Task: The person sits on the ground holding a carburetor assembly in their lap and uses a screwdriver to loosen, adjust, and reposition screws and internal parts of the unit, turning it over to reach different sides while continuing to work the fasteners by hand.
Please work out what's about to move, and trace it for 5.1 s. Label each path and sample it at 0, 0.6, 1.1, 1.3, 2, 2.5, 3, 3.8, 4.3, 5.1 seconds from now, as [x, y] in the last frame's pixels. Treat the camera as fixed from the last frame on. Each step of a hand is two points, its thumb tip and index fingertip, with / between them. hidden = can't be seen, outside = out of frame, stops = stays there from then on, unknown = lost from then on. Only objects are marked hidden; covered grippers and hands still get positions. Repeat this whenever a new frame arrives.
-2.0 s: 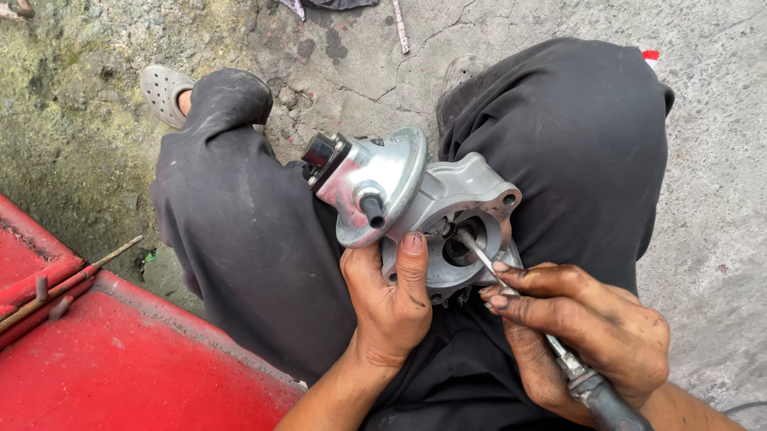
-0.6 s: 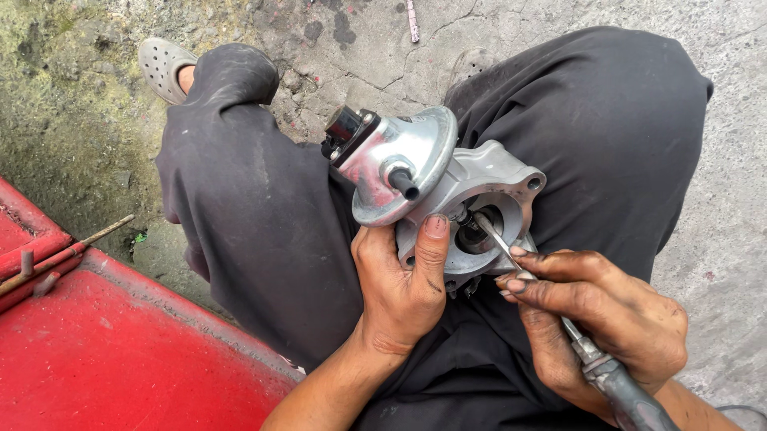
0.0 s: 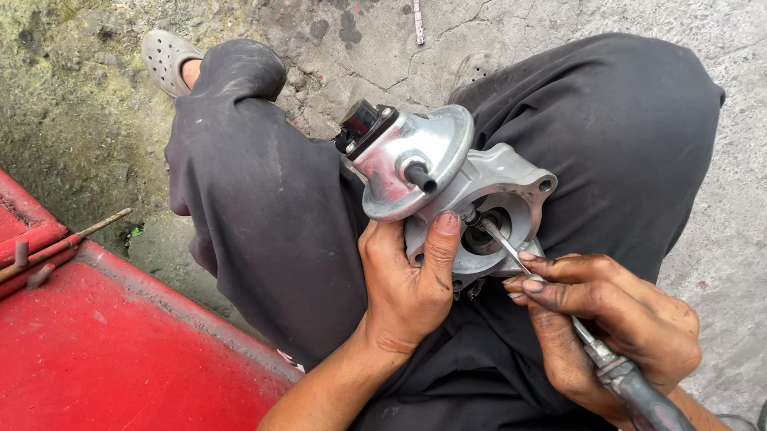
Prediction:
silver metal carburetor assembly: [453, 187] [451, 185] [449, 187] [448, 187] [445, 189] [447, 219] [427, 193] [408, 168] [400, 175] [399, 176]
screwdriver with dark handle: [592, 347] [582, 347] [579, 348] [580, 346] [622, 359] [728, 221] outside outside outside outside
left hand: [450, 214]/[435, 186] [450, 215]/[435, 187] [446, 215]/[431, 186] [446, 214]/[431, 184] [435, 220]/[429, 197] [385, 233]/[440, 201] [385, 216]/[444, 207] [360, 191]/[442, 189] [357, 197]/[434, 189] [353, 198]/[432, 195]
right hand: [533, 286]/[541, 289] [528, 285]/[534, 287] [528, 285]/[533, 287] [528, 285]/[534, 287] [549, 314]/[530, 297] outside/[729, 206] [758, 171]/[745, 193] outside/[730, 128] [764, 164]/[683, 143] [723, 174]/[677, 151]

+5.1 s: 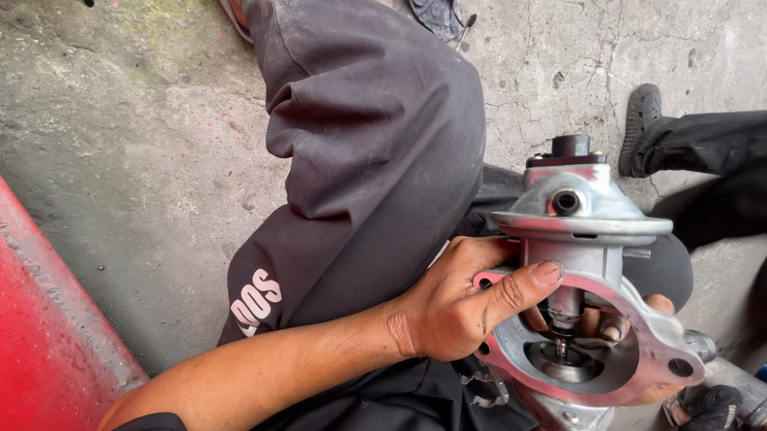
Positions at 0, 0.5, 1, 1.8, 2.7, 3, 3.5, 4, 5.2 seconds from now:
silver metal carburetor assembly: [575, 271] [575, 266] [571, 267] [527, 245] [537, 253] [541, 256] [537, 257] [533, 258] [540, 263]
screwdriver with dark handle: [695, 347] [704, 349] [702, 351] [670, 379] [634, 364] [631, 371] [639, 372] [606, 374] [598, 396]
left hand: [551, 271]/[558, 288] [551, 272]/[561, 287] [548, 271]/[557, 288] [523, 264]/[514, 234] [538, 299]/[517, 227] [545, 300]/[520, 230] [539, 293]/[523, 245] [535, 295]/[511, 242] [532, 308]/[515, 247]
right hand: [637, 341]/[617, 314] [636, 342]/[620, 322] [629, 340]/[618, 327] [697, 394]/[685, 388] [577, 340]/[577, 349] [580, 346]/[572, 335] [568, 324]/[563, 315] [554, 353]/[549, 350] [545, 360]/[544, 341]

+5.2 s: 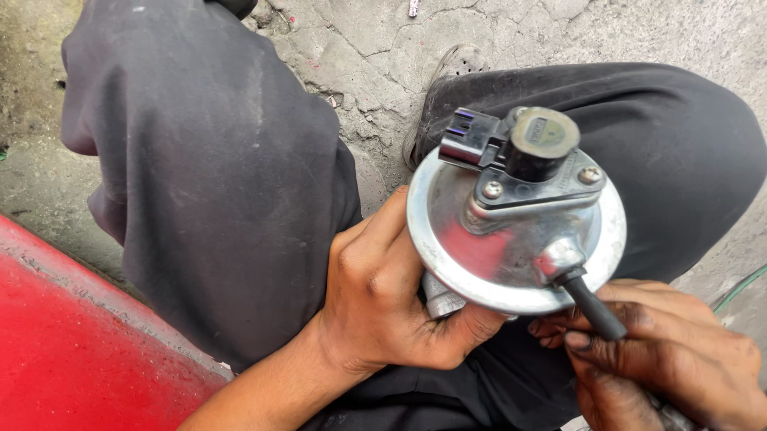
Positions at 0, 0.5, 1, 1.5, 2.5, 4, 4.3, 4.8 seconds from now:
silver metal carburetor assembly: [515, 221] [511, 224] [510, 225] [507, 224] [497, 222] [479, 229] [480, 225] [470, 225]
screwdriver with dark handle: [671, 417] [683, 410] [668, 404] [674, 409] [662, 402] hidden hidden [621, 368]
left hand: [516, 296]/[469, 206] [517, 288]/[480, 208] [515, 295]/[473, 206] [515, 291]/[474, 203] [498, 288]/[456, 208] [481, 298]/[430, 212] [482, 295]/[430, 209] [470, 290]/[436, 214]
right hand: [574, 359]/[568, 330] [570, 326]/[586, 326] [622, 372]/[609, 348] [576, 350]/[576, 329] [579, 351]/[575, 339] [540, 286]/[535, 279] [545, 267]/[541, 261] [545, 311]/[538, 319]

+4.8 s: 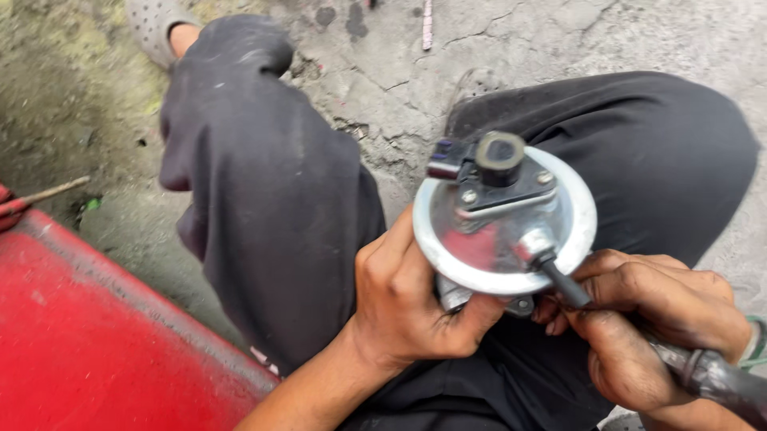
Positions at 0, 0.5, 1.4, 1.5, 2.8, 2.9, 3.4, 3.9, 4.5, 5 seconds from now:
silver metal carburetor assembly: [503, 224] [499, 226] [497, 217] [496, 215] [488, 216] stops
screwdriver with dark handle: [674, 357] [654, 370] [662, 381] [665, 375] [632, 380] [631, 376] [667, 327] [715, 349] [678, 364] [668, 352]
left hand: [509, 283]/[471, 216] [510, 280]/[472, 225] [511, 267]/[470, 208] [511, 266]/[468, 205] [500, 254]/[468, 205] [500, 254]/[464, 194] [501, 260]/[465, 204] [505, 261]/[467, 203] [497, 254]/[470, 205] [494, 250]/[467, 204]
right hand: [589, 305]/[582, 313] [590, 326]/[580, 316] [572, 312]/[573, 307] [580, 305]/[578, 297] [551, 313]/[553, 301] [547, 304]/[550, 298] [585, 264]/[561, 270] [591, 290]/[579, 292] [587, 288]/[575, 294] [577, 287]/[563, 291]

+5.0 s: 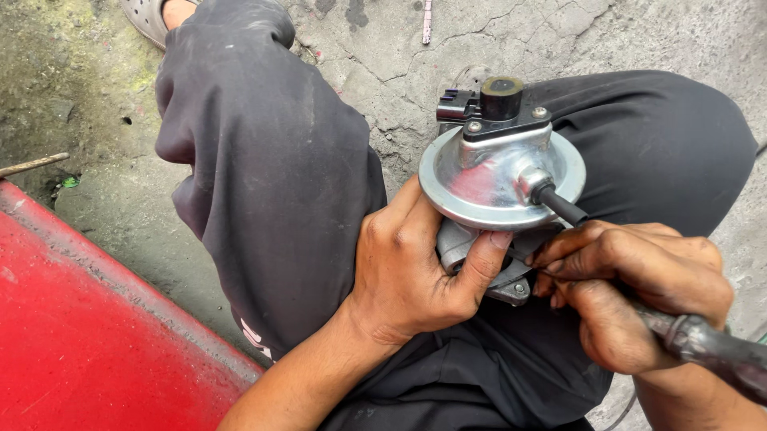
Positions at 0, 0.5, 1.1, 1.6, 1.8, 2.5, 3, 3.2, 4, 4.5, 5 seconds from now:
screwdriver with dark handle: [669, 328] [685, 329] [655, 331] [669, 327] [680, 326] [680, 331] [675, 326] [701, 321] [633, 321] [622, 356] [620, 378]
left hand: [504, 228]/[478, 183] [504, 236]/[471, 186] [503, 232]/[472, 182] [501, 232]/[470, 179] [502, 231]/[470, 178] [501, 233]/[466, 180] [506, 228]/[474, 168] [502, 229]/[471, 176] [493, 216]/[469, 177] [495, 220]/[465, 186] [496, 222]/[468, 180]
right hand: [581, 268]/[567, 272] [584, 264]/[582, 275] [568, 282]/[560, 273] [589, 263]/[572, 270] [584, 257]/[571, 267] [586, 268]/[576, 269] [584, 273]/[569, 273] [590, 263]/[581, 268] [546, 262]/[535, 263] [551, 281]/[533, 272] [527, 320]/[524, 282]

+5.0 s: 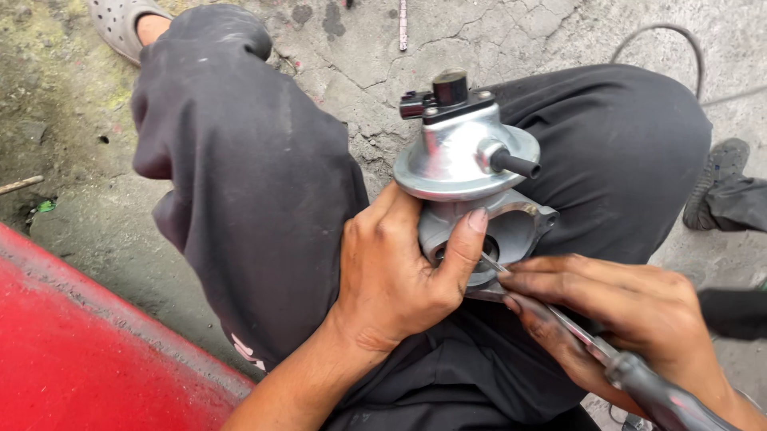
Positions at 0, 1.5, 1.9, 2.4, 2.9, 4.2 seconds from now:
silver metal carburetor assembly: [471, 188] [447, 188] stops
screwdriver with dark handle: [609, 357] [580, 322] [580, 329] [571, 329] stops
left hand: [480, 215]/[451, 177] [467, 204]/[399, 212] [470, 202]/[401, 213] [467, 201]/[399, 214] [464, 203]/[394, 214] [461, 204]/[393, 213]
right hand: [517, 309]/[512, 272] [502, 290]/[495, 269] [508, 288]/[498, 269] [493, 284]/[482, 267] [490, 285]/[484, 267] [484, 283]/[482, 269]

